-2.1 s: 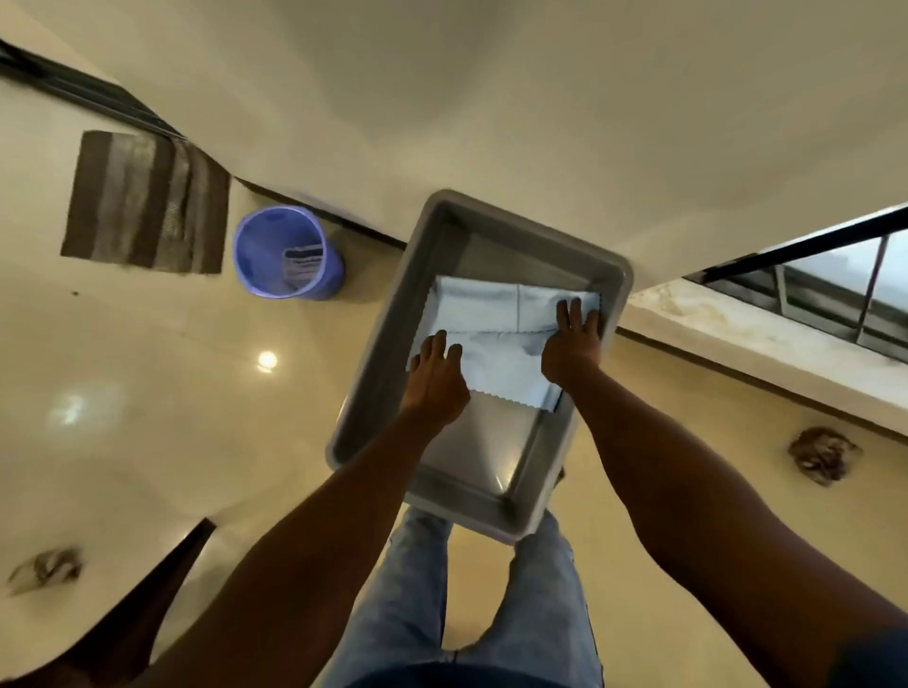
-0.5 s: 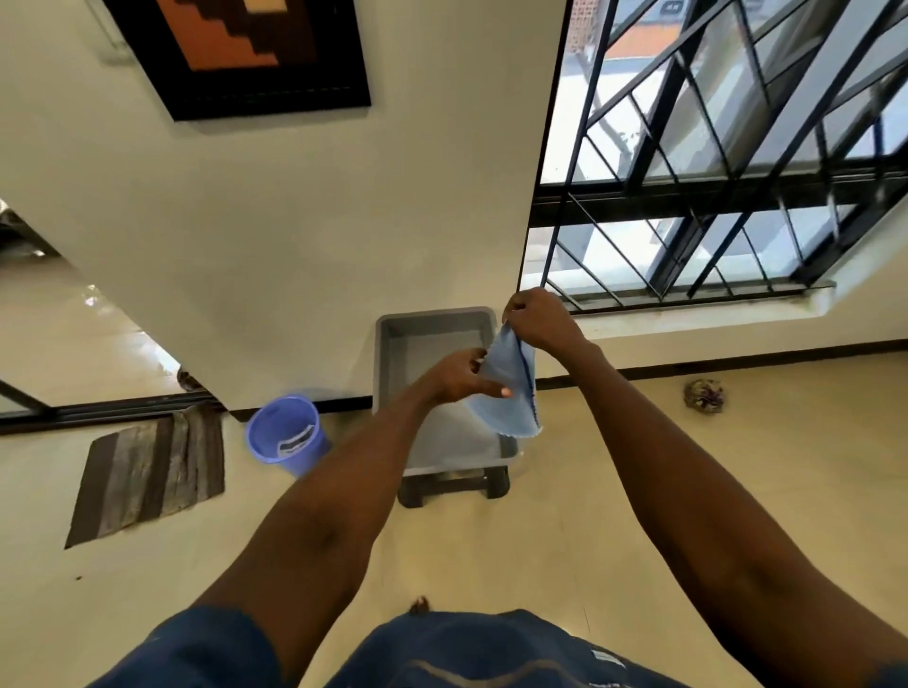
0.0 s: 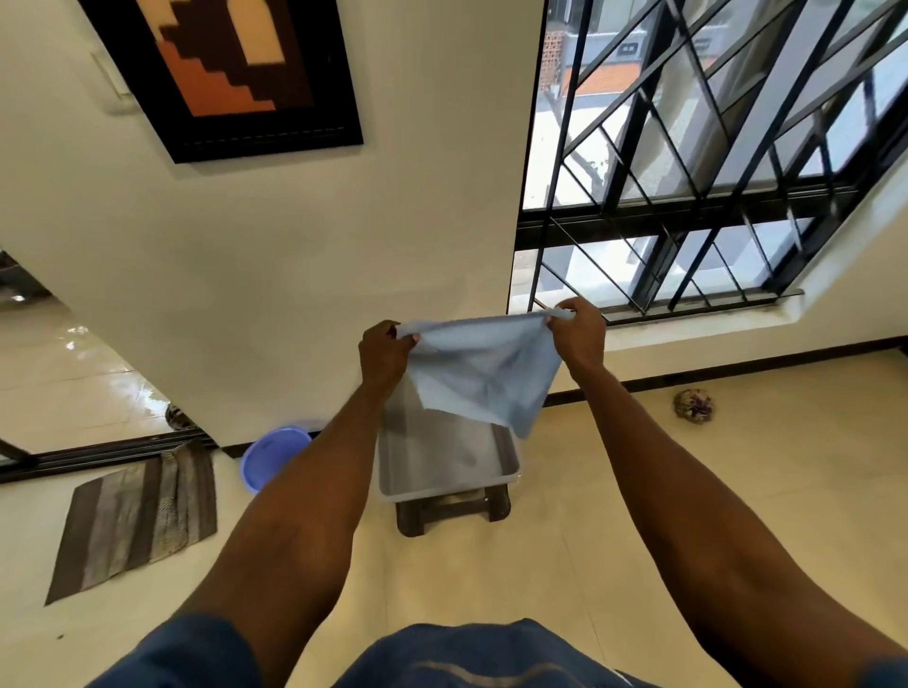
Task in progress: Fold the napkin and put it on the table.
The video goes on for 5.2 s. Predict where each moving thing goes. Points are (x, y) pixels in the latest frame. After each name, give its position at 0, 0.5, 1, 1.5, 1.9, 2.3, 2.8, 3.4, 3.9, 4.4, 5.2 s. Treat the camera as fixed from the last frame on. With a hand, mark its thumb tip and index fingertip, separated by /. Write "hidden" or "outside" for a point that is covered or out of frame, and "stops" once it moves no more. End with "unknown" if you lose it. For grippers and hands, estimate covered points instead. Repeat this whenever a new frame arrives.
light blue napkin: (485, 369) (480, 392) (479, 417) (473, 397) (472, 400) (470, 417) (468, 442) (468, 444) (449, 420) (429, 345) (420, 309)
left hand: (415, 341)/(402, 349) (419, 361)/(417, 363) (394, 377)/(396, 381) (390, 356)/(393, 363) (381, 353)/(380, 350) (392, 375)/(397, 385) (461, 408)/(462, 422) (466, 411)/(468, 411) (448, 381)/(453, 386) (390, 294)/(396, 289) (357, 251)/(388, 272)
right hand: (553, 317)/(556, 316) (545, 368)/(548, 367) (563, 388)/(563, 387) (567, 366)/(564, 369) (566, 362)/(565, 369) (553, 385)/(549, 389) (485, 422)/(483, 434) (478, 413)/(466, 422) (478, 409)/(463, 395) (446, 339)/(453, 327) (425, 295)/(423, 284)

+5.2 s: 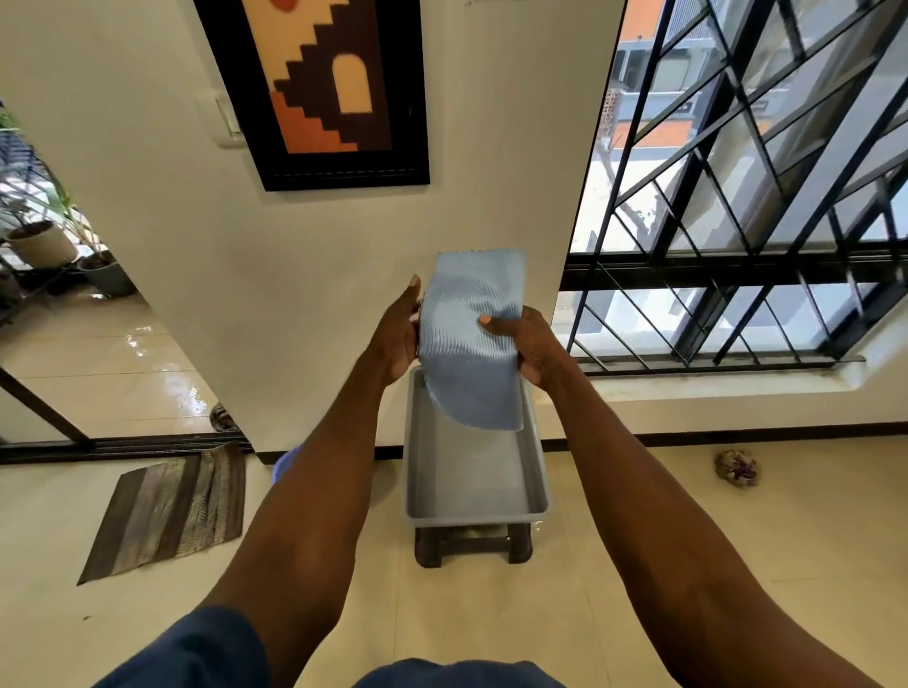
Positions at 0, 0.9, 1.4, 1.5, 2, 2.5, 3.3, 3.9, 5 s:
light blue napkin: (472, 338) (491, 436) (489, 418) (490, 418) (484, 402) (485, 382) (492, 408) (520, 410) (883, 480)
left hand: (421, 279)/(445, 301) (461, 419)/(448, 399) (452, 400)/(451, 383) (452, 399)/(450, 383) (449, 382)/(450, 370) (449, 354)/(446, 357) (467, 396)/(466, 405) (493, 407)/(499, 400) (898, 473)/(897, 481)
right hand: (479, 325)/(478, 314) (516, 421)/(516, 408) (523, 406)/(521, 391) (523, 403)/(521, 388) (525, 385)/(526, 374) (532, 354)/(530, 365) (504, 400)/(506, 393) (557, 425)/(552, 406) outside

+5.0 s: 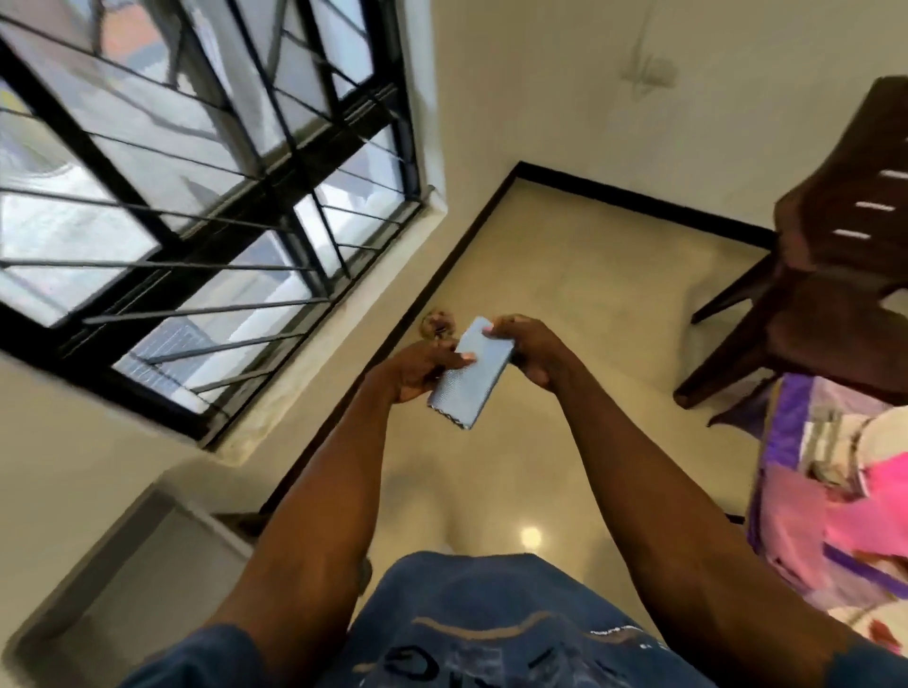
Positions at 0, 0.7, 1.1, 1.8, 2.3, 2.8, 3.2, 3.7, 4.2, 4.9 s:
light blue napkin: (471, 373) (611, 247) (717, 235) outside outside outside outside outside outside outside
left hand: (474, 361)/(480, 359) (626, 228)/(626, 239) (728, 220)/(726, 238) outside outside outside outside outside outside outside
right hand: (483, 336)/(483, 332) (620, 241)/(616, 244) (702, 248)/(699, 252) outside outside outside outside outside outside outside

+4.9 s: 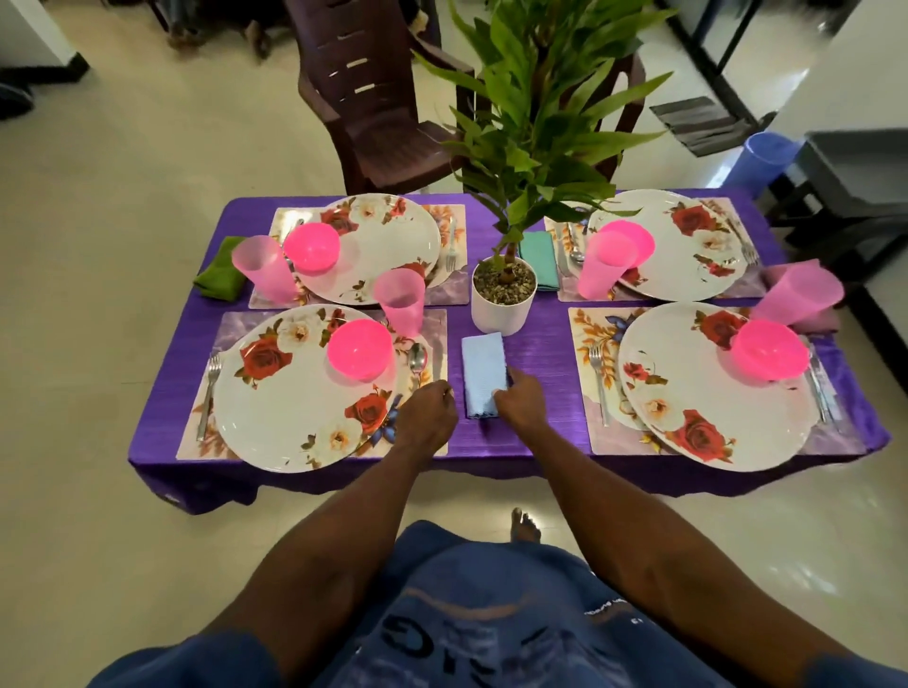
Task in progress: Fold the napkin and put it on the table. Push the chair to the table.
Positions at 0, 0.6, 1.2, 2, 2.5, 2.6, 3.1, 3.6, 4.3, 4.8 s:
left hand: (446, 393)/(447, 393) (482, 397)/(485, 398) (750, 534)/(733, 536) outside outside outside outside outside outside outside
right hand: (497, 393)/(502, 378) (541, 411)/(537, 416) (772, 555)/(762, 559) outside outside outside unknown

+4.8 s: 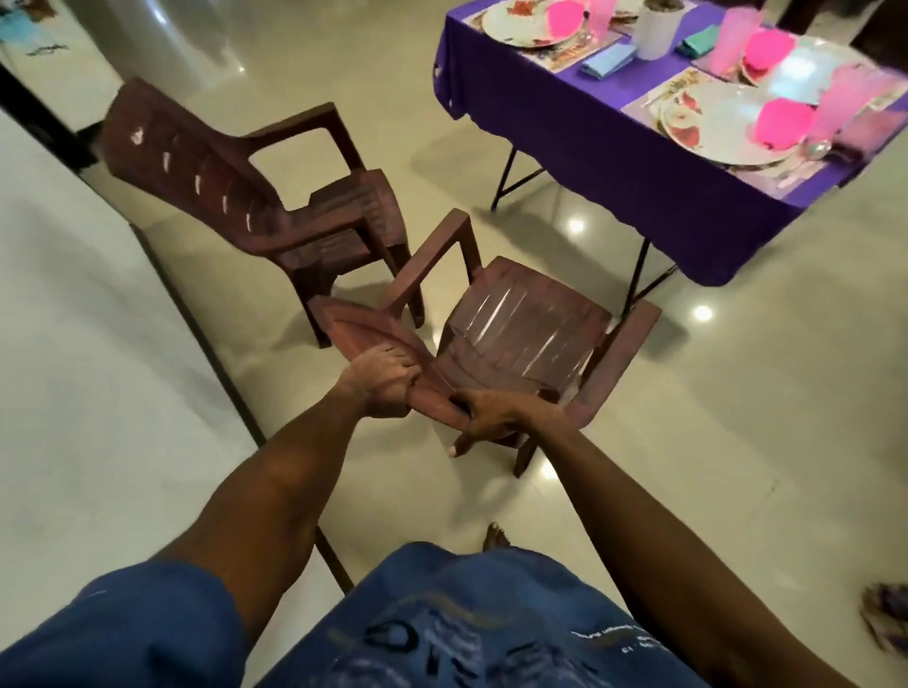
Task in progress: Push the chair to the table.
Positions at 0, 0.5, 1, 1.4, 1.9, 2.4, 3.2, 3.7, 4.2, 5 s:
brown plastic armchair: (490, 348) (480, 308) (496, 266) (498, 259) (475, 243) (486, 250) (494, 262) (658, 379) stops
brown plastic armchair: (284, 220) (284, 220) (284, 220) (284, 220) (284, 220) (284, 220) (284, 220) (284, 220) (237, 179) (296, 187)
left hand: (419, 397)/(421, 376) (391, 344)/(390, 331) (425, 285)/(441, 280) (409, 239)/(407, 240) (394, 229)/(399, 232) (401, 221)/(407, 230) (405, 239)/(420, 240) (300, 191)/(326, 172) (112, 97)/(115, 90) (174, 124)/(185, 137)
right hand: (449, 451)/(450, 401) (419, 357)/(422, 358) (457, 298)/(461, 302) (452, 288)/(464, 291) (417, 262)/(425, 266) (425, 269)/(428, 273) (430, 270)/(443, 275) (324, 211)/(349, 194) (123, 125)/(149, 139) (183, 160)/(175, 140)

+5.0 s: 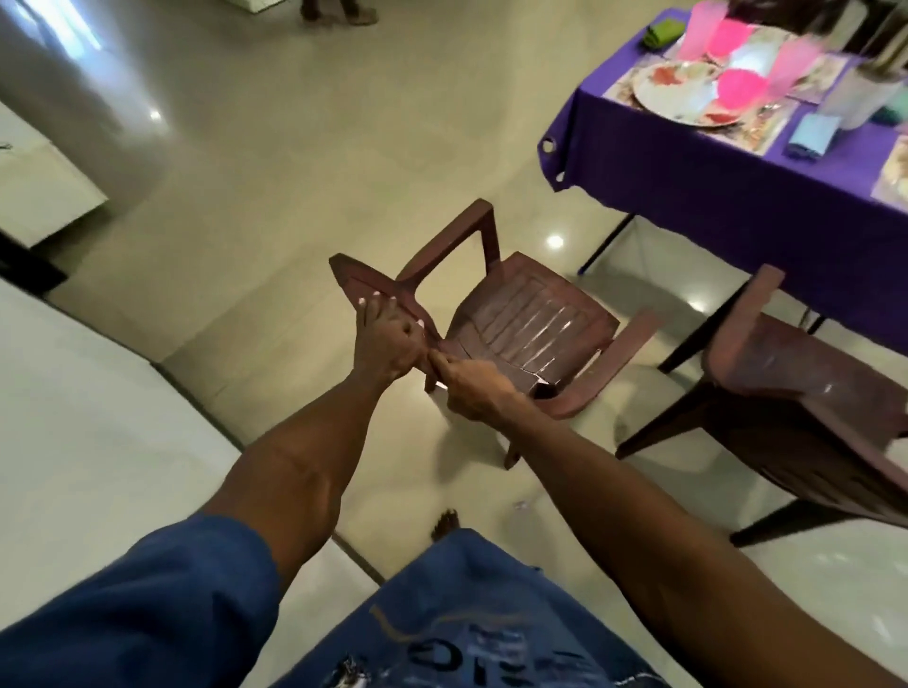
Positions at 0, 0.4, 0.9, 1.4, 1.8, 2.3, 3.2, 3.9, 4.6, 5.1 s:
brown plastic armchair: (497, 340) (544, 312) (550, 298) (554, 294) (555, 291) (560, 288) (595, 310) (595, 310) (595, 310) hidden
left hand: (415, 325)/(404, 329) (484, 344)/(497, 310) (474, 288)/(480, 289) (471, 268)/(479, 268) (460, 277)/(472, 251) (457, 263)/(473, 235) (342, 250)/(347, 240) (371, 139)/(372, 143) (453, 32)/(454, 37) outside
right hand: (455, 383)/(428, 351) (579, 362)/(573, 354) (544, 320)/(555, 325) (542, 311)/(550, 310) (544, 321)/(558, 309) (544, 304)/(558, 298) (374, 239)/(377, 238) (400, 139)/(402, 144) (474, 44)/(475, 49) outside

